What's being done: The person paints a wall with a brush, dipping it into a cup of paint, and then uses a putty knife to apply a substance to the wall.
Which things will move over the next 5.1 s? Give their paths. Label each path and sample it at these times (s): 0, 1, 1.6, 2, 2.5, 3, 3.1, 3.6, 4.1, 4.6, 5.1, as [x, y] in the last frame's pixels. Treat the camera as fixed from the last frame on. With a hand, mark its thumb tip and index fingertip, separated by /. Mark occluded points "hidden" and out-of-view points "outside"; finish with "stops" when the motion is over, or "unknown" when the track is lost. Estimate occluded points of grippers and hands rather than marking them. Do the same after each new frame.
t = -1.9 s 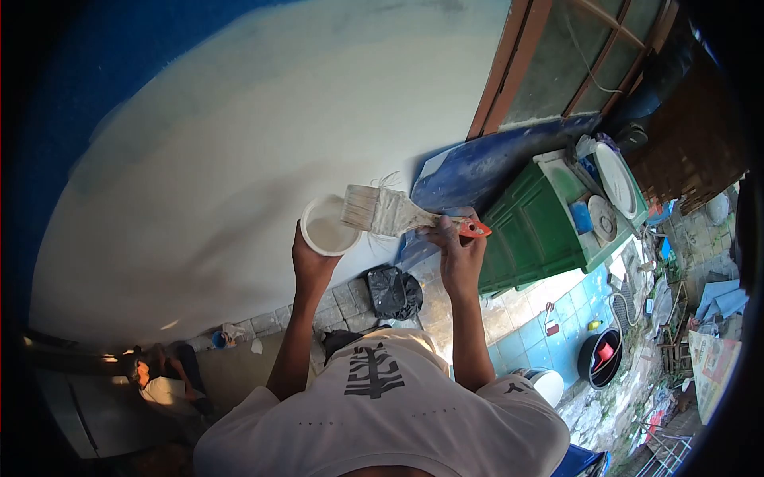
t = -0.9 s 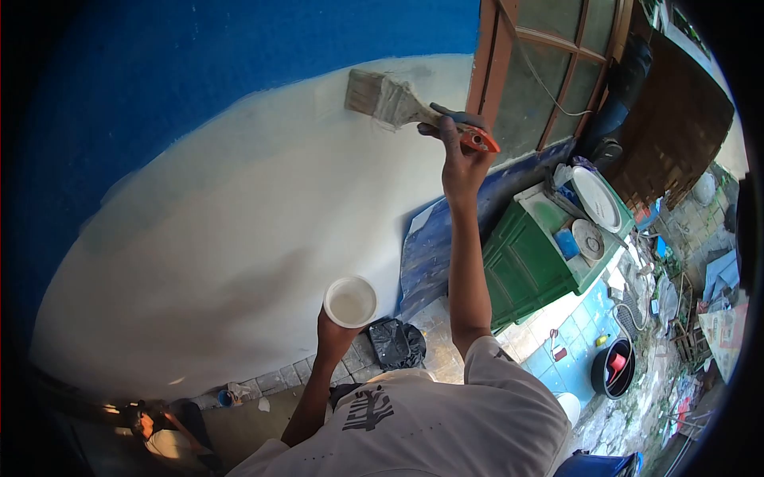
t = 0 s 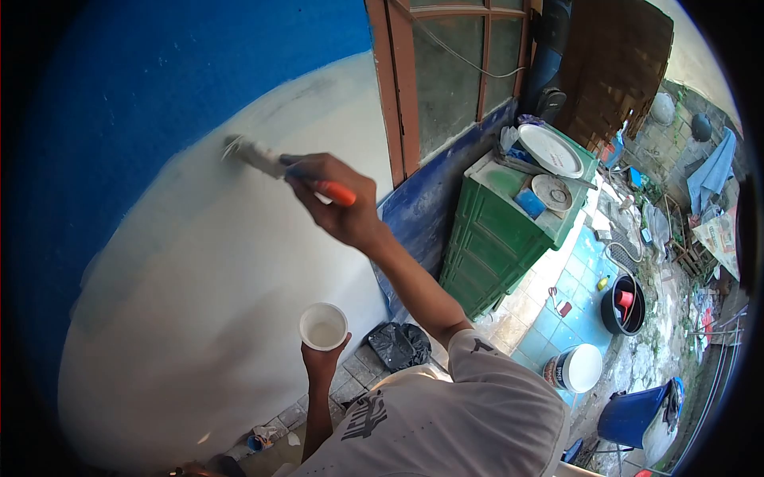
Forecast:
paintbrush with orange-tipped handle: [282, 169] [302, 156] [248, 187] [376, 103] [231, 201] [350, 115] [286, 154] [312, 158] [310, 153] [269, 168] [333, 122]
white plastic paint cup: [323, 328] [339, 325] [325, 326] [315, 338] [313, 337] [311, 336] [312, 332] [315, 337] [303, 343] [289, 347] [304, 343]
right hand: [296, 181]/[296, 172] [319, 165]/[321, 157] [265, 209]/[256, 194] [385, 111]/[385, 106] [254, 214]/[250, 207] [351, 133]/[352, 120] [293, 187]/[285, 172] [315, 176]/[315, 166] [326, 160]/[327, 153] [275, 194]/[271, 182] [335, 133]/[332, 125]

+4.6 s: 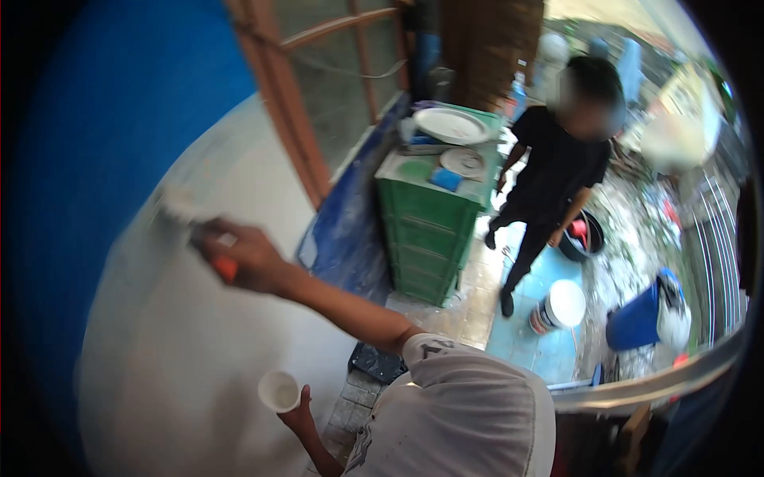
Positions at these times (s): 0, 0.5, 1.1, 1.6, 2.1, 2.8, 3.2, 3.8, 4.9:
paintbrush with orange-tipped handle: [196, 227] [236, 169] [249, 154] [221, 197] [258, 158] [259, 146] [275, 135] [262, 135] [260, 135]
right hand: [209, 248]/[201, 238] [240, 178]/[236, 172] [264, 156]/[270, 149] [234, 200]/[234, 194] [271, 156]/[272, 152] [263, 156]/[263, 148] [271, 146]/[271, 136] [264, 146]/[264, 138] [257, 149]/[255, 141]

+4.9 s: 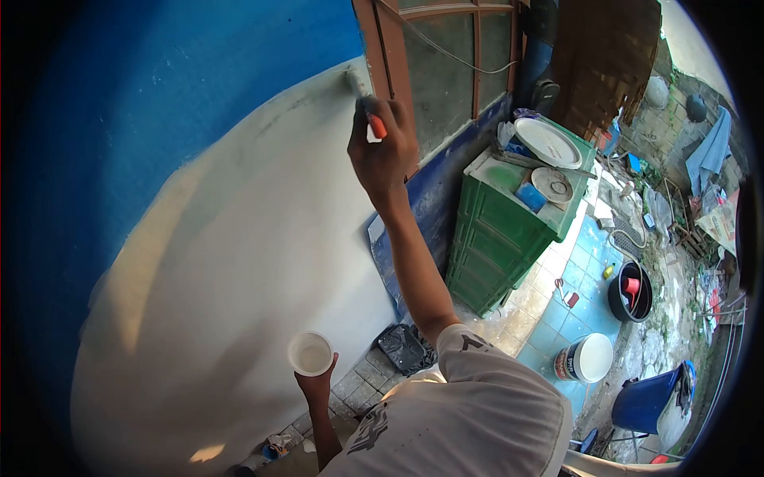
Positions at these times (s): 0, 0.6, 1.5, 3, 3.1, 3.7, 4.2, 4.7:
paintbrush with orange-tipped handle: [364, 100] [327, 124] [208, 252] [151, 295] [141, 315] [235, 205] [132, 362] [204, 239]
white plastic paint cup: [310, 354] [317, 355] [310, 358] [277, 375] [270, 381] [251, 391] [249, 391] [247, 395]
left hand: [336, 357]/[315, 350] [342, 360]/[321, 352] [332, 361]/[313, 356] [296, 384]/[273, 371] [289, 388]/[267, 375] [267, 398]/[250, 386] [263, 399]/[249, 386] [262, 404]/[247, 392]
right hand: [357, 114]/[358, 106] [325, 141]/[323, 131] [225, 264]/[211, 257] [163, 313]/[146, 310] [154, 329]/[140, 327] [236, 209]/[243, 204] [143, 366]/[138, 366] [209, 244]/[210, 243]

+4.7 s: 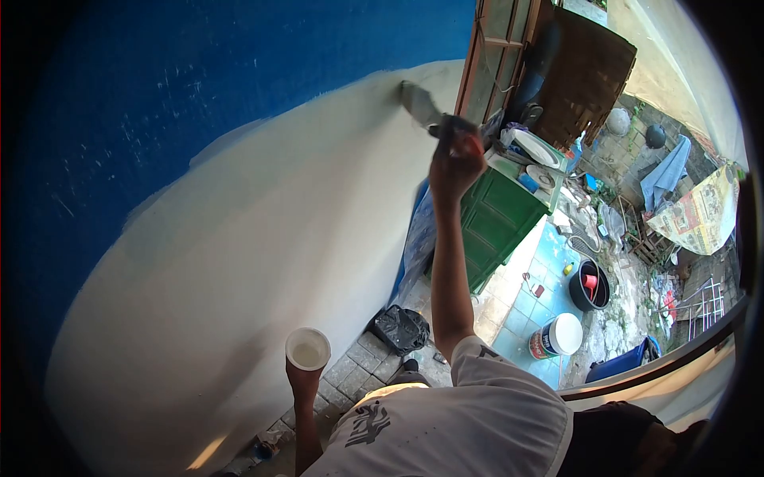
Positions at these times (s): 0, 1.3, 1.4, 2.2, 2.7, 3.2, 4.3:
paintbrush with orange-tipped handle: [436, 120] [363, 183] [409, 138] [395, 151] [405, 151] [454, 125] [463, 104]
white plastic paint cup: [307, 349] [307, 339] [305, 342] [306, 341] [306, 339] [305, 343] [312, 331]
left hand: [327, 356]/[306, 345] [325, 343]/[310, 338] [323, 345]/[309, 341] [326, 349]/[305, 337] [329, 347]/[308, 335] [328, 349]/[306, 338] [338, 338]/[315, 327]
right hand: [440, 125]/[444, 123] [383, 191]/[391, 182] [426, 149]/[430, 144] [413, 155]/[415, 152] [414, 159]/[420, 155] [465, 136]/[471, 133] [472, 104]/[473, 102]

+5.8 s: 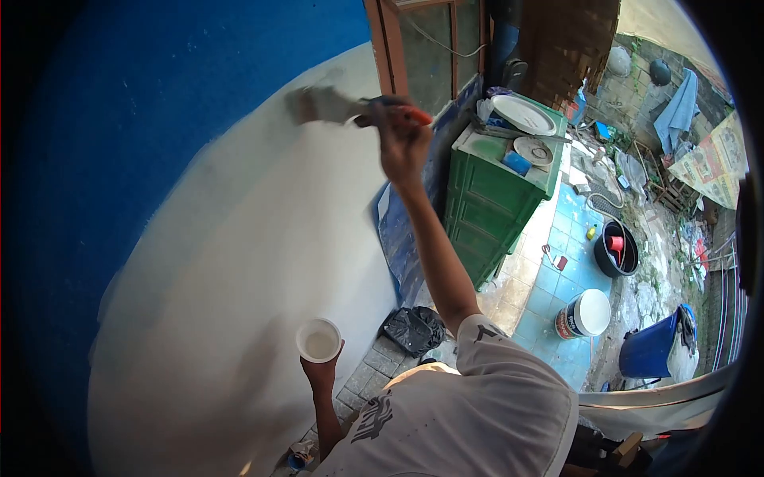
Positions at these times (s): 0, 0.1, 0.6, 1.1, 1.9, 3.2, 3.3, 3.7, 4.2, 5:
paintbrush with orange-tipped handle: [352, 110] [395, 90] [307, 150] [328, 140] [312, 153] [298, 144] [247, 190] [212, 232] [191, 272] [188, 264]
white plastic paint cup: [319, 341] [317, 344] [323, 335] [324, 342] [323, 327] [303, 342] [302, 344] [292, 357] [278, 372] [268, 383]
left hand: [342, 345]/[322, 336] [340, 347]/[320, 339] [345, 338]/[325, 331] [344, 344]/[326, 339] [343, 331]/[326, 325] [323, 344]/[303, 337] [322, 347]/[301, 339] [311, 361]/[290, 351] [295, 376]/[276, 367] [285, 388]/[266, 379]
right hand: [376, 109]/[374, 104] [402, 92]/[401, 89] [329, 154]/[331, 149] [340, 147]/[341, 144] [328, 155]/[332, 150] [306, 153]/[306, 150] [264, 202]/[261, 198] [227, 249]/[220, 245] [208, 280]/[199, 279] [207, 274]/[206, 261]

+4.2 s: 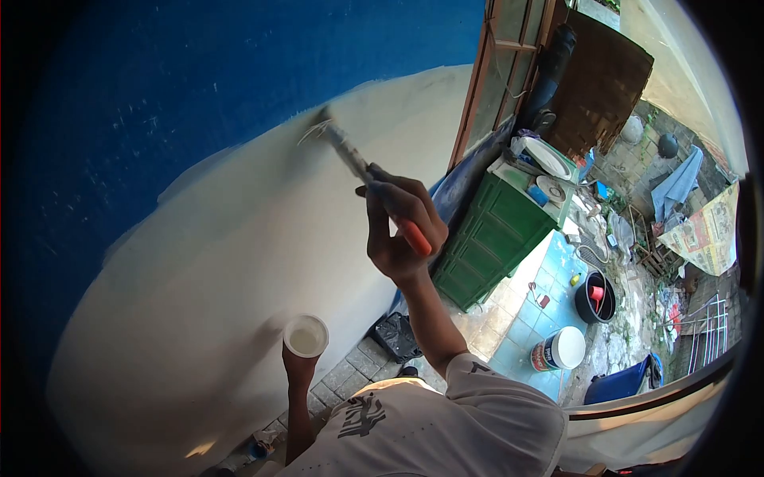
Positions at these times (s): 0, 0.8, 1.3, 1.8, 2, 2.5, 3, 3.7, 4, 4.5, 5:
paintbrush with orange-tipped handle: [363, 172] [381, 159] [455, 115] [325, 199] [363, 190] [196, 300] [373, 208] [190, 390] [269, 346] [357, 316] [358, 349]
white plastic paint cup: [306, 337] [290, 349] [288, 352] [298, 349] [301, 347] [297, 370] [290, 377] [294, 400] [279, 401] [305, 383] [347, 356]
left hand: [324, 343]/[303, 332] [309, 355]/[289, 344] [307, 360]/[288, 348] [316, 355]/[297, 346] [321, 354]/[299, 342] [316, 369]/[291, 350] [310, 382]/[287, 373] [313, 398]/[286, 389] [300, 404]/[275, 398] [327, 391]/[299, 376] [370, 363]/[348, 348]
right hand: [374, 186]/[381, 178] [410, 172]/[412, 161] [467, 118]/[469, 116] [337, 215]/[341, 207] [382, 200]/[389, 194] [208, 329]/[197, 330] [387, 220]/[396, 209] [214, 395]/[207, 394] [291, 329]/[289, 323] [388, 311]/[381, 306] [381, 332]/[377, 336]

